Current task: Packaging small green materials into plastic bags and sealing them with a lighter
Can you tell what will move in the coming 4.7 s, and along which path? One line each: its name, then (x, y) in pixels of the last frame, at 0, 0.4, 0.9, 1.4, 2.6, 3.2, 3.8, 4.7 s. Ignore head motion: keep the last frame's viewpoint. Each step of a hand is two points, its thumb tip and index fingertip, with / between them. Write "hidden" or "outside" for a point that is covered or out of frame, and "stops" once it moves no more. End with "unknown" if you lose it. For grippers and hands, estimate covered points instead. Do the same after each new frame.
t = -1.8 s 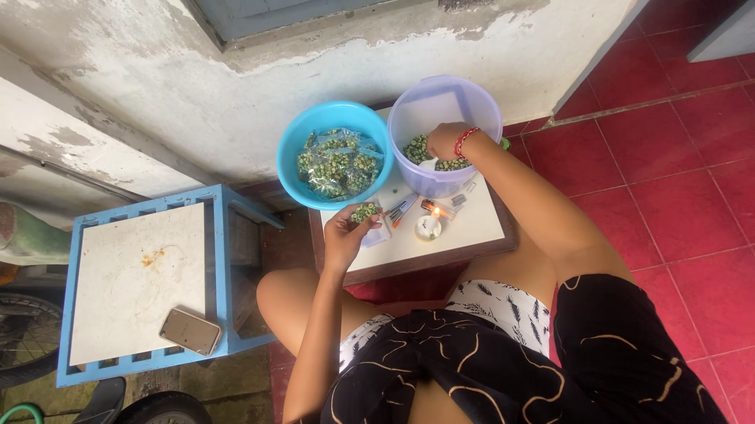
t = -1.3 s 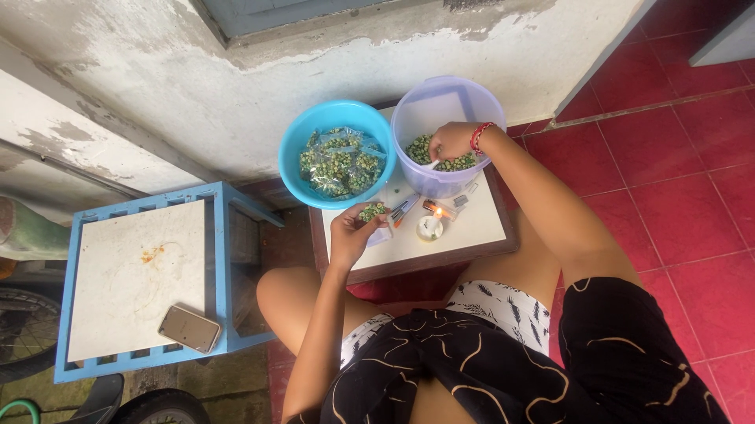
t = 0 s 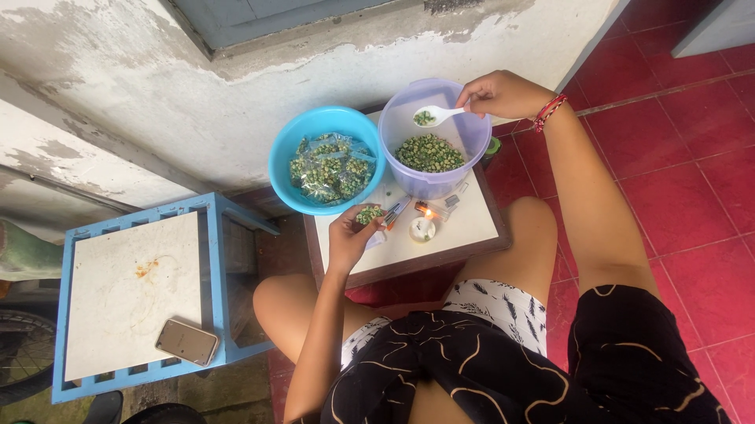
white plastic spoon: (439, 114) (441, 112) (441, 115) (441, 116) (396, 144) (393, 149) (399, 121) (434, 160)
small plastic bag of green peas: (370, 216) (368, 213) (368, 208) (367, 202) (376, 196) (379, 194) (380, 195) (370, 197)
left hand: (382, 219)/(378, 206) (380, 217)/(378, 204) (380, 213)/(377, 201) (381, 207)/(379, 194) (390, 202)/(391, 192) (390, 200)/(392, 198) (386, 197)/(386, 205) (375, 196)/(374, 197)
right hand: (471, 105)/(458, 112) (473, 104)/(461, 110) (473, 107)/(460, 112) (473, 106)/(462, 113) (422, 127)/(410, 135) (421, 135)/(411, 138) (433, 108)/(418, 109) (446, 147)/(449, 152)

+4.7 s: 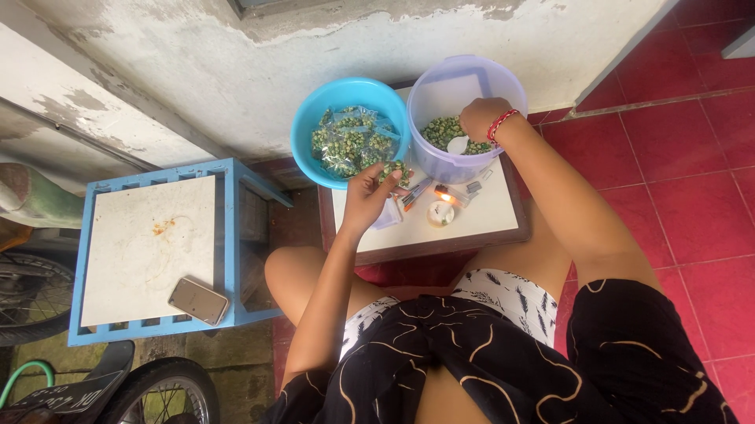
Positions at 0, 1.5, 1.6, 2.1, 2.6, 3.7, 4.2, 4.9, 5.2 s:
white plastic spoon: (460, 144) (466, 125) (467, 124) (458, 111) (427, 112) (468, 138) stops
small plastic bag of green peas: (394, 174) (392, 168) (393, 168) (398, 171) (401, 169) (419, 174) (402, 176) (400, 232) (419, 237)
left hand: (399, 174)/(398, 174) (399, 167)/(394, 176) (401, 168)/(395, 176) (412, 174)/(389, 186) (415, 173)/(411, 171) (423, 180)/(424, 180) (410, 182)/(411, 177) (399, 231)/(405, 235) (432, 241)/(430, 247)
right hand: (475, 131)/(476, 136) (506, 105)/(486, 120) (505, 102)/(486, 118) (499, 93)/(481, 106) (466, 99)/(448, 104) (418, 155)/(411, 152) (420, 127)/(421, 125) (489, 236)/(485, 230) (426, 238)/(422, 218)

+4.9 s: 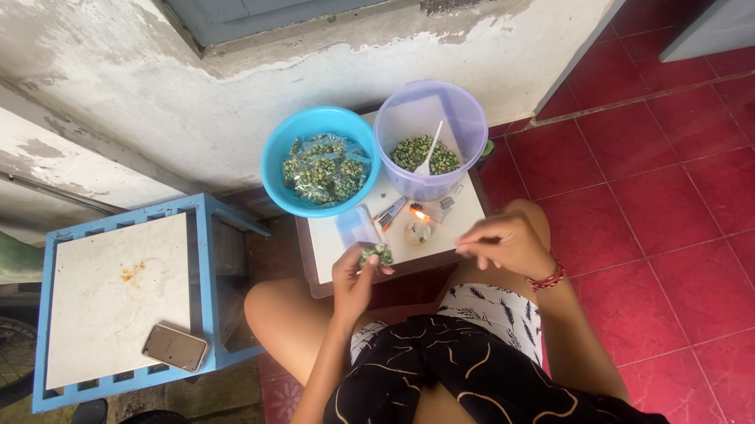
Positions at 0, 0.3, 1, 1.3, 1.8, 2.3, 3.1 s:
small plastic bag of green peas: (376, 254) (395, 259) (395, 257) (396, 259) (403, 264) stops
left hand: (375, 254)/(382, 257) (408, 261)/(407, 267) (404, 260)/(398, 260) (403, 261)/(402, 259) (406, 264)/(402, 264) (413, 272)/(408, 272) (420, 275)/(411, 265)
right hand: (463, 251)/(458, 245) (401, 260)/(396, 240) (400, 254)/(400, 248) (402, 255)/(401, 248) (408, 262)/(410, 251) (413, 273)/(416, 261) (416, 264)/(419, 258)

